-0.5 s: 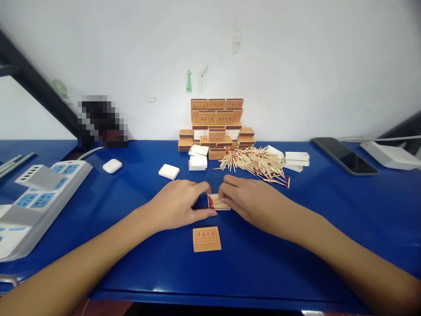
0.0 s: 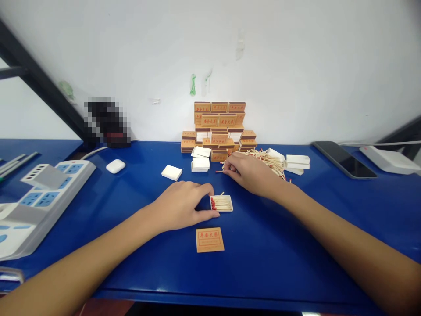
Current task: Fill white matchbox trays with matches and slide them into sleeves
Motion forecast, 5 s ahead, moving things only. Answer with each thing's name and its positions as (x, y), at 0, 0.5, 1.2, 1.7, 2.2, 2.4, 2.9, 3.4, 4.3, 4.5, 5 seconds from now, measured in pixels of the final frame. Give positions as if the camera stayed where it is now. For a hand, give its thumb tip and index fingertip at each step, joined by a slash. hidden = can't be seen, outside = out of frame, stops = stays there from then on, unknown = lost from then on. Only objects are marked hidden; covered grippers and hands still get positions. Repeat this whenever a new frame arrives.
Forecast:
red-tipped match: (222, 172) (223, 198) hidden hidden hidden hidden hidden hidden hidden hidden hidden
right hand: (227, 169)/(228, 173) (230, 196)/(234, 202) (231, 194)/(231, 199) (234, 189)/(233, 196) (250, 167)/(249, 170) (251, 165)/(252, 169) (226, 203)/(228, 206) (258, 163)/(263, 168) (223, 204)/(228, 208) (226, 202)/(231, 207) (229, 201)/(238, 206)

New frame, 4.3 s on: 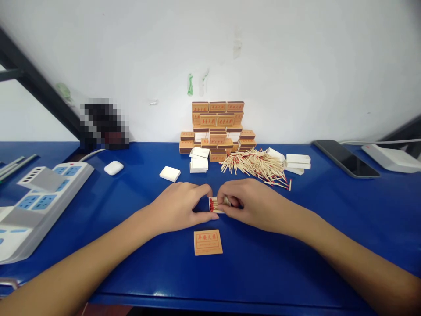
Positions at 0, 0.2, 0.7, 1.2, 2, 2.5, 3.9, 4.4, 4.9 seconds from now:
right hand: (220, 207)/(226, 211) (223, 204)/(229, 209) (227, 203)/(236, 208) (228, 203)/(227, 211) (265, 155)/(265, 159) (245, 164)/(251, 165) (227, 186)/(228, 190) (232, 179)/(231, 183) (229, 180)/(233, 185)

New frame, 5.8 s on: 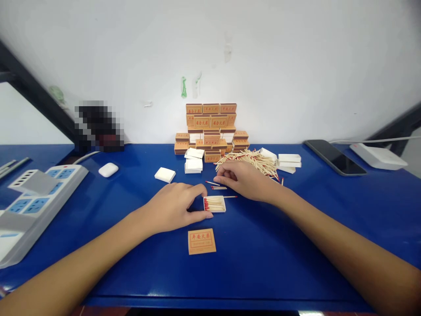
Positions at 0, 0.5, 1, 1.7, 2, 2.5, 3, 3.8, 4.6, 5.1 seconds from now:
red-tipped match: (230, 197) (230, 197) (228, 196) (226, 175) (222, 178) (215, 181) (217, 184) stops
right hand: (214, 179)/(221, 183) (220, 183)/(223, 187) (228, 196)/(224, 196) (225, 176)/(218, 178) (221, 174)/(221, 178) (218, 177)/(221, 182) (227, 168)/(230, 174) (231, 168)/(235, 172) (240, 171)/(244, 176) (236, 169)/(241, 171)

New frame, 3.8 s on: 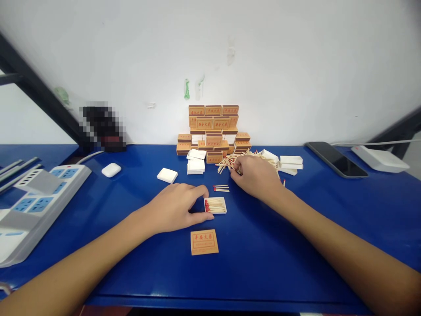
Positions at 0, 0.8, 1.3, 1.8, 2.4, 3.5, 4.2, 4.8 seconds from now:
small bunch of red-tipped matches: hidden hidden hidden hidden (248, 175) (221, 180) (221, 183) (220, 185)
right hand: (234, 169)/(238, 173) (243, 173)/(247, 177) (239, 171)/(244, 173) (245, 175)/(249, 179) (251, 172)/(254, 177) (228, 177)/(225, 183) (227, 179)/(223, 183) (227, 182)/(229, 186)

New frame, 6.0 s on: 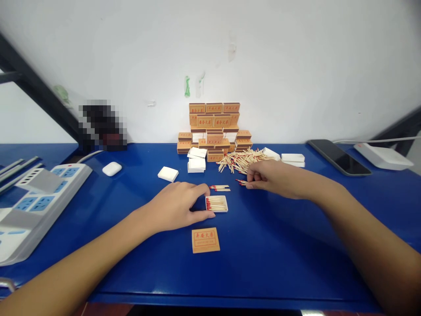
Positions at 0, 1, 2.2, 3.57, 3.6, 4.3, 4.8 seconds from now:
small bunch of red-tipped matches: (243, 183) (227, 182) (223, 187) hidden hidden hidden hidden
red-tipped match: hidden hidden (246, 187) (242, 186) (238, 185) (227, 197) (227, 197)
right hand: (246, 185)/(254, 186) (229, 183)/(234, 186) (252, 177)/(255, 181) (243, 185)/(248, 189) (239, 184)/(245, 188) (257, 178)/(257, 181) (243, 182)/(249, 187)

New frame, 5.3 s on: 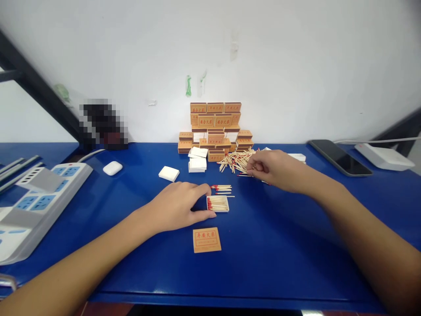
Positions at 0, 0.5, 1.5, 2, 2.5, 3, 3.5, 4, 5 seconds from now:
red-tipped match: (245, 176) (245, 179) (222, 187) (224, 189) hidden hidden hidden hidden hidden
red-tipped match: hidden hidden hidden hidden (245, 179) (226, 189) (224, 190) hidden hidden
red-tipped match: hidden hidden hidden hidden hidden hidden (243, 171) (237, 175) (235, 182)
right hand: (251, 169)/(253, 175) (251, 179)/(255, 182) (226, 188)/(230, 191) (233, 188)/(239, 190) (253, 177)/(255, 178) (234, 187)/(238, 192) (248, 171)/(254, 176) (252, 181)/(260, 183) (241, 181)/(245, 185)

